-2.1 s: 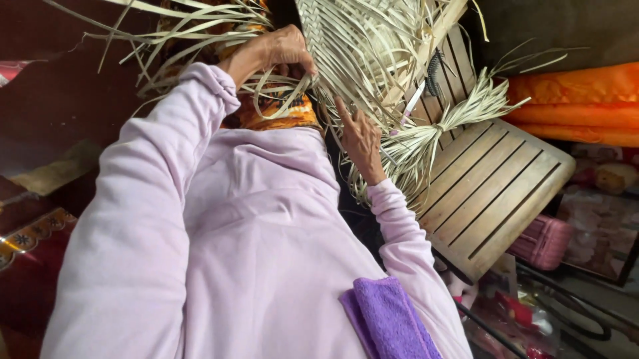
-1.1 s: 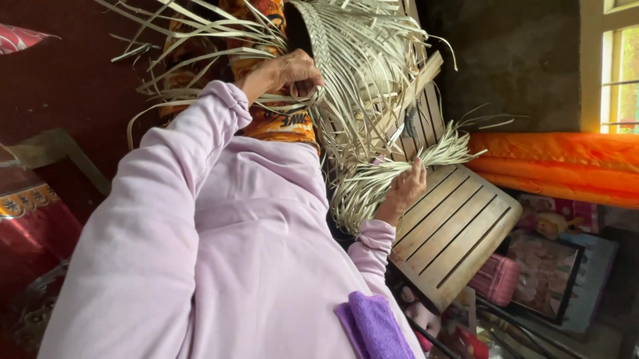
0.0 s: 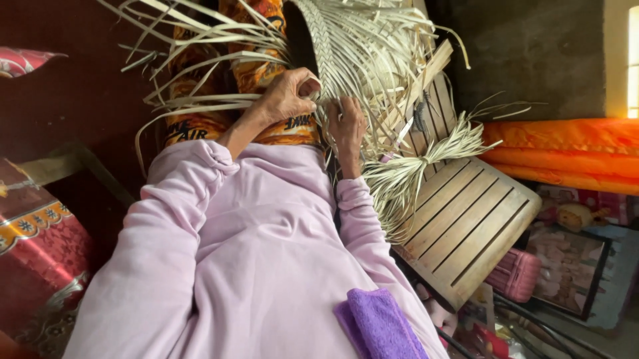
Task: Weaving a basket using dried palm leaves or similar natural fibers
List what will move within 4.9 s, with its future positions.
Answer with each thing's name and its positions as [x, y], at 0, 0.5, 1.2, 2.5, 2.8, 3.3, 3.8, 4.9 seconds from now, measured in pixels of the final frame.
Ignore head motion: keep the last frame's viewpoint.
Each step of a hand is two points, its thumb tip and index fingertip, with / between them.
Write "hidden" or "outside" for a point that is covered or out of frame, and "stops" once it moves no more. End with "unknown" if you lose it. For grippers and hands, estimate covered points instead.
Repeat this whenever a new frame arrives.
partly woven palm leaf basket: [357, 58] [360, 41] [361, 41] [350, 12] [353, 19] [355, 25] [367, 36] [359, 56]
thin metal weaving tool: [338, 108] [351, 76] [355, 59] hidden hidden hidden hidden [407, 119]
left hand: [314, 106]/[318, 90] [321, 57]/[307, 40] [324, 48]/[320, 49] [313, 19]/[309, 25] [315, 26]/[306, 36] [318, 42]/[315, 53] [340, 53]/[334, 60] [332, 78]/[321, 85]
right hand: [331, 101]/[337, 106] [337, 80]/[337, 81] [339, 57]/[335, 74] [346, 105]/[347, 105] [352, 130]/[351, 128] [366, 133]/[367, 132] [384, 130]/[367, 127] [363, 97]/[357, 94]

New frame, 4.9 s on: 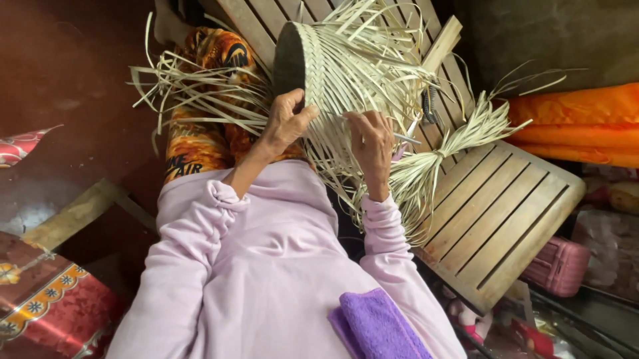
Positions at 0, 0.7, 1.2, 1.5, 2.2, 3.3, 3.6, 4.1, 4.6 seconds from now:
partly woven palm leaf basket: [341, 78] [326, 80] [329, 81] [329, 83] stops
thin metal weaving tool: [401, 138] [388, 164] [379, 183] [379, 182] hidden hidden hidden hidden hidden
left hand: [317, 105]/[307, 113] [311, 100]/[301, 116] [307, 97]/[298, 118] [310, 98]/[300, 119] [310, 103]/[302, 123] [292, 92]/[306, 91] [305, 113]/[307, 114] [260, 14]/[259, 29] unknown
right hand: [352, 120]/[345, 117] [374, 118]/[369, 112] [343, 141]/[330, 131] [343, 142]/[329, 132] [328, 137]/[321, 131] [319, 136]/[319, 137] [319, 136]/[318, 131] [321, 135]/[318, 131] [315, 135]/[315, 129]

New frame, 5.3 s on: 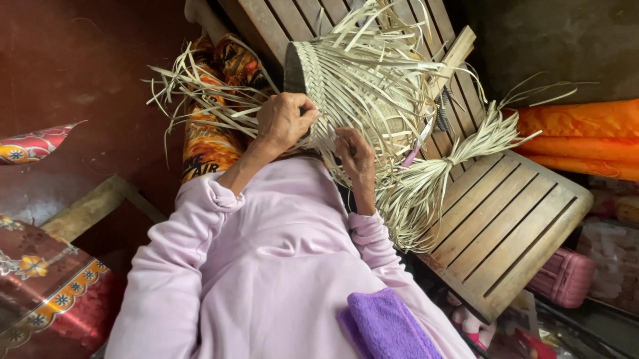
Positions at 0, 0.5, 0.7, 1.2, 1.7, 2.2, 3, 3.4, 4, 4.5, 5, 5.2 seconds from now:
thin metal weaving tool: [336, 138] [339, 150] [334, 153] hidden hidden hidden [329, 132] [329, 131] [329, 132] [329, 131] [343, 149] [339, 146]
left hand: [315, 113]/[315, 113] [319, 110]/[318, 110] [328, 113]/[327, 113] [339, 121]/[333, 129] [309, 85]/[309, 89] [298, 102]/[301, 102] [311, 109]/[311, 111] [310, 109]/[311, 110] [312, 110]/[312, 111] [313, 108]/[314, 108] [323, 107]/[314, 112] [314, 107]/[310, 112]
right hand: [341, 138]/[338, 131] [331, 144]/[334, 127] [316, 140]/[319, 125] [340, 135]/[333, 142] [299, 169]/[292, 173] [327, 146]/[338, 134] [331, 137]/[332, 134] stops

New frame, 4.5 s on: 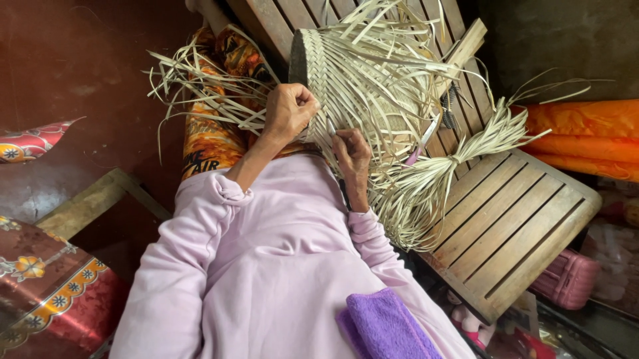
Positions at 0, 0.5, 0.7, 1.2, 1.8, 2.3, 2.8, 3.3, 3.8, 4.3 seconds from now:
thin metal weaving tool: [332, 128] [346, 146] [341, 143] hidden hidden hidden hidden hidden [358, 145] [367, 147]
left hand: [315, 103]/[316, 104] [326, 102]/[316, 107] [317, 101]/[312, 107] [323, 119]/[308, 123] [329, 117]/[323, 128] [328, 109]/[323, 120] [333, 106]/[328, 114] [328, 102]/[324, 107] [334, 102]/[328, 104] [339, 105]/[329, 108]
right hand: [335, 136]/[335, 133] [337, 136]/[335, 134] [333, 134]/[334, 131] [339, 129]/[333, 121] [343, 140]/[335, 124] [368, 168]/[361, 147] [397, 204]/[396, 185] [421, 192]/[424, 184] [351, 136]/[353, 133] [355, 137]/[359, 142]

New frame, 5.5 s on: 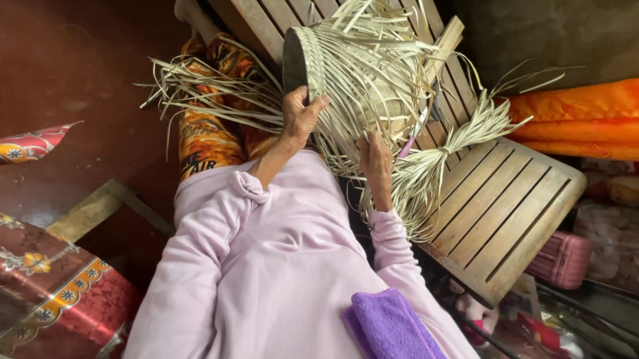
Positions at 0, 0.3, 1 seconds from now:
thin metal weaving tool: [366, 140] [391, 166] [413, 150]
left hand: [332, 94]/[323, 102] [328, 93]/[321, 101] [326, 112]/[312, 112]
right hand: [362, 139]/[364, 143] [387, 165]/[387, 170] [362, 124]/[359, 118]

